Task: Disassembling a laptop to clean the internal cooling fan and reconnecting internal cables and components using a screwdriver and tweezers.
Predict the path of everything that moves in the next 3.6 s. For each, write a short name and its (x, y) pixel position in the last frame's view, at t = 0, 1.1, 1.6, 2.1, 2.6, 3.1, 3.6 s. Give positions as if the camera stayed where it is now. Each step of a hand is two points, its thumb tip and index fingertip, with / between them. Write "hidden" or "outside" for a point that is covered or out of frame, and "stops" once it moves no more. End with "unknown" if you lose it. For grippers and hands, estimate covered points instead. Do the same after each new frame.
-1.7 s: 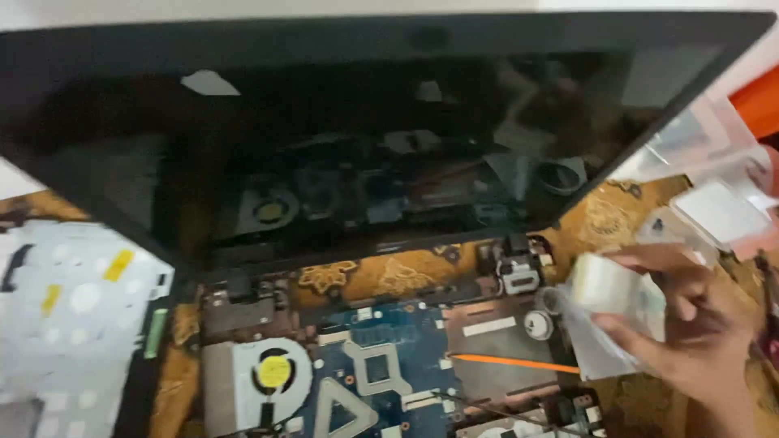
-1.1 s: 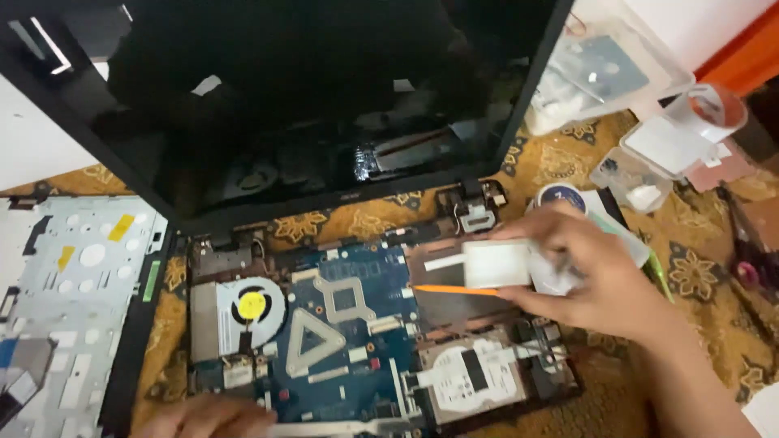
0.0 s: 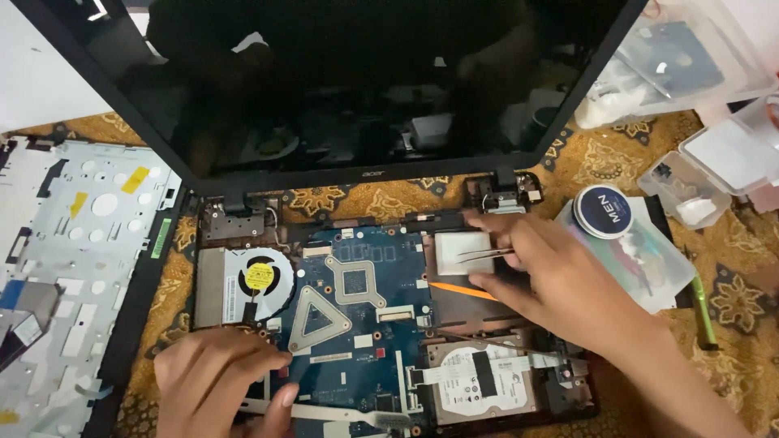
metal tweezers: (487, 254) (498, 368) (494, 384) (524, 304) (494, 303) (499, 309) (499, 309)
orange pry stick: (472, 292) (472, 292) (472, 292) (472, 292) (472, 292) (489, 286) (494, 281)
left hand: (292, 378)/(294, 365) (325, 436)/(321, 412) (325, 426)/(322, 418) (321, 430)/(321, 417) (323, 428)/(325, 410) (320, 428)/(322, 411) (323, 433)/(324, 417)
right hand: (477, 281)/(493, 251) (501, 361)/(489, 337) (506, 358)/(503, 357) (534, 319)/(550, 298) (519, 322)/(537, 326) (543, 328)/(523, 292) (615, 344)/(611, 316)

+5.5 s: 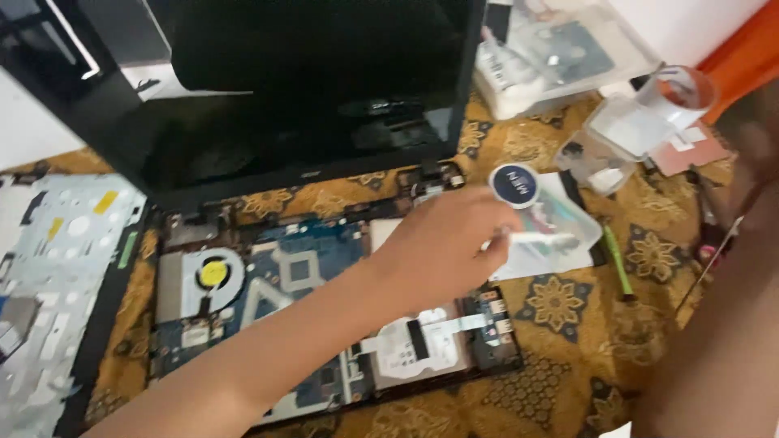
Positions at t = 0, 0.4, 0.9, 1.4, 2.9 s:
white toothbrush: (517, 238) (596, 152) (587, 133) (593, 190) (455, 174)
screwdriver with clear and red handle: hidden (709, 134) (701, 121) hidden (426, 260)
left hand: (505, 235)/(520, 232) (585, 151)/(592, 153) (550, 138)/(550, 130) (354, 242)/(358, 229) (263, 320)/(259, 301)

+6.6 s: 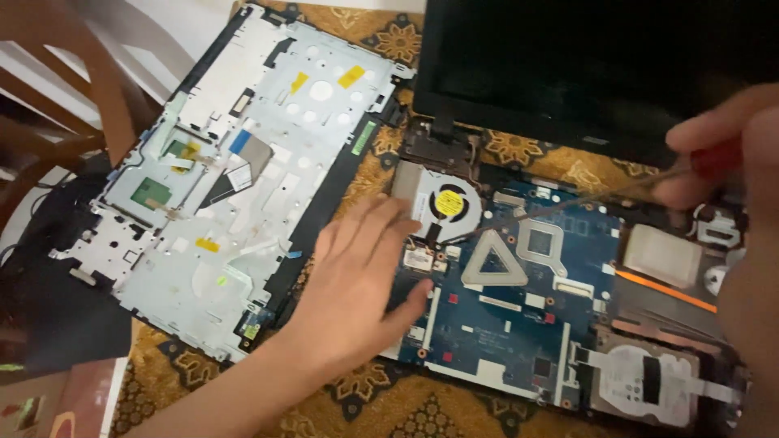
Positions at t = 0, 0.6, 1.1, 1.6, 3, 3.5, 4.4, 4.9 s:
screwdriver with clear and red handle: (676, 174) (669, 189) (664, 199) (559, 194) (568, 205) (556, 197) (555, 170) (559, 180)
left hand: (427, 282)/(419, 226) (429, 279)/(430, 227) (428, 281)/(418, 217) (431, 277)/(424, 215) (429, 275)/(425, 216) (432, 276)/(438, 220) (461, 234)/(482, 208) (476, 233)/(472, 227)

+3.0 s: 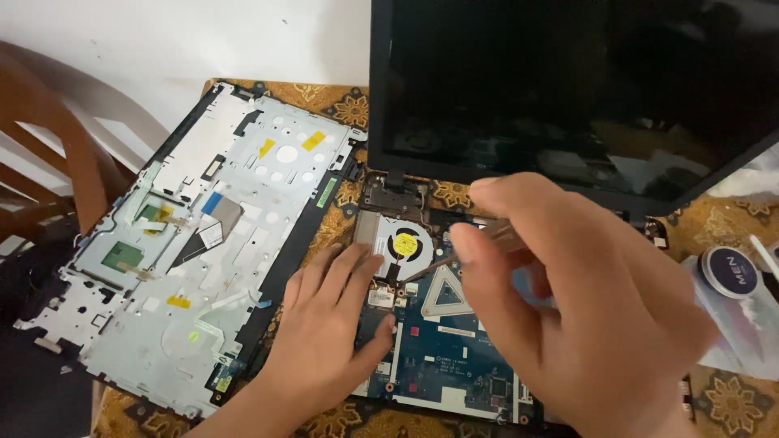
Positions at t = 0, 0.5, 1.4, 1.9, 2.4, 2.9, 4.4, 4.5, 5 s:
screwdriver with clear and red handle: (469, 249) (462, 243) (460, 223) (474, 228) (465, 199) (439, 198) (773, 255) outside outside
left hand: (390, 316)/(383, 261) (392, 316)/(394, 265) (410, 275)/(426, 252) (423, 274)/(420, 269) (409, 269)/(412, 256) (410, 267)/(406, 261) (453, 311)/(457, 275) (472, 318)/(480, 278) (637, 311)/(641, 280)
right hand: (457, 237)/(479, 199) (456, 219)/(487, 173) (514, 220)/(518, 103) (433, 240)/(434, 215) (426, 231)/(425, 202) (415, 244)/(420, 237) outside/(766, 239) outside outside

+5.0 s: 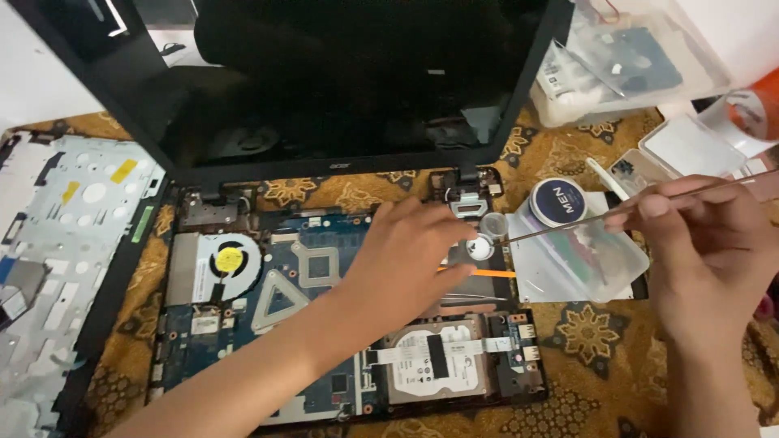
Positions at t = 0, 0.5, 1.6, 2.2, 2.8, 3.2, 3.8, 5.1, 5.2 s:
screwdriver with clear and red handle: (669, 198) (670, 208) (200, 104) (157, 119) (132, 122) (131, 127) (58, 117) (43, 108) (43, 113)
left hand: (468, 272)/(471, 238) (491, 255)/(491, 246) (143, 221)/(164, 191) (169, 223)/(192, 212) (173, 219)/(189, 214) (173, 218)/(188, 216) (180, 218)/(178, 217) (188, 215)/(177, 218) (189, 216)/(188, 214)
right hand: (647, 194)/(655, 197) (643, 204)/(652, 206) (172, 181)/(178, 159) (145, 189)/(148, 169) (129, 189)/(135, 178) (130, 190)/(130, 177) (73, 162)/(65, 88) outside/(78, 84) outside/(78, 90)

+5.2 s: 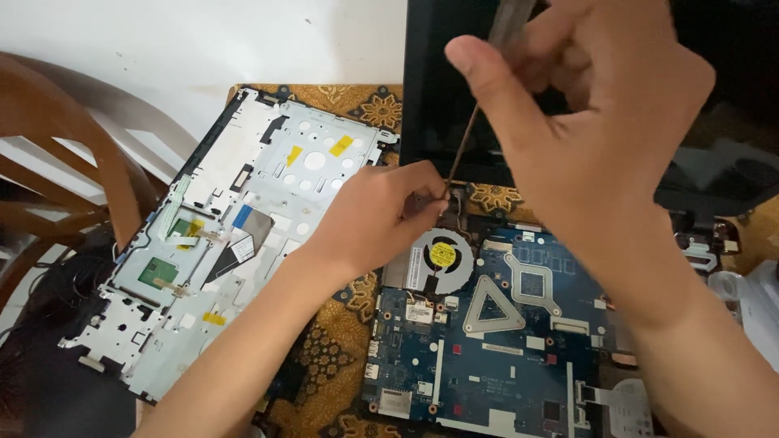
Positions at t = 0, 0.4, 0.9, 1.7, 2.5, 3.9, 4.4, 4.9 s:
screwdriver with clear and red handle: (481, 92) (493, 95) (489, 92) (473, 88) (482, 93) outside outside outside
left hand: (440, 203)/(438, 201) (446, 194)/(461, 190) (456, 197)/(445, 193) (452, 194)/(435, 199) (455, 196)/(436, 202) (612, 301)/(613, 283) (720, 313)/(716, 290) (719, 308)/(716, 298)
right hand: (459, 63)/(518, 75) (499, 66)/outside (447, 122)/(520, 48) (432, 157)/(466, 127) (440, 159)/(445, 134) outside outside outside

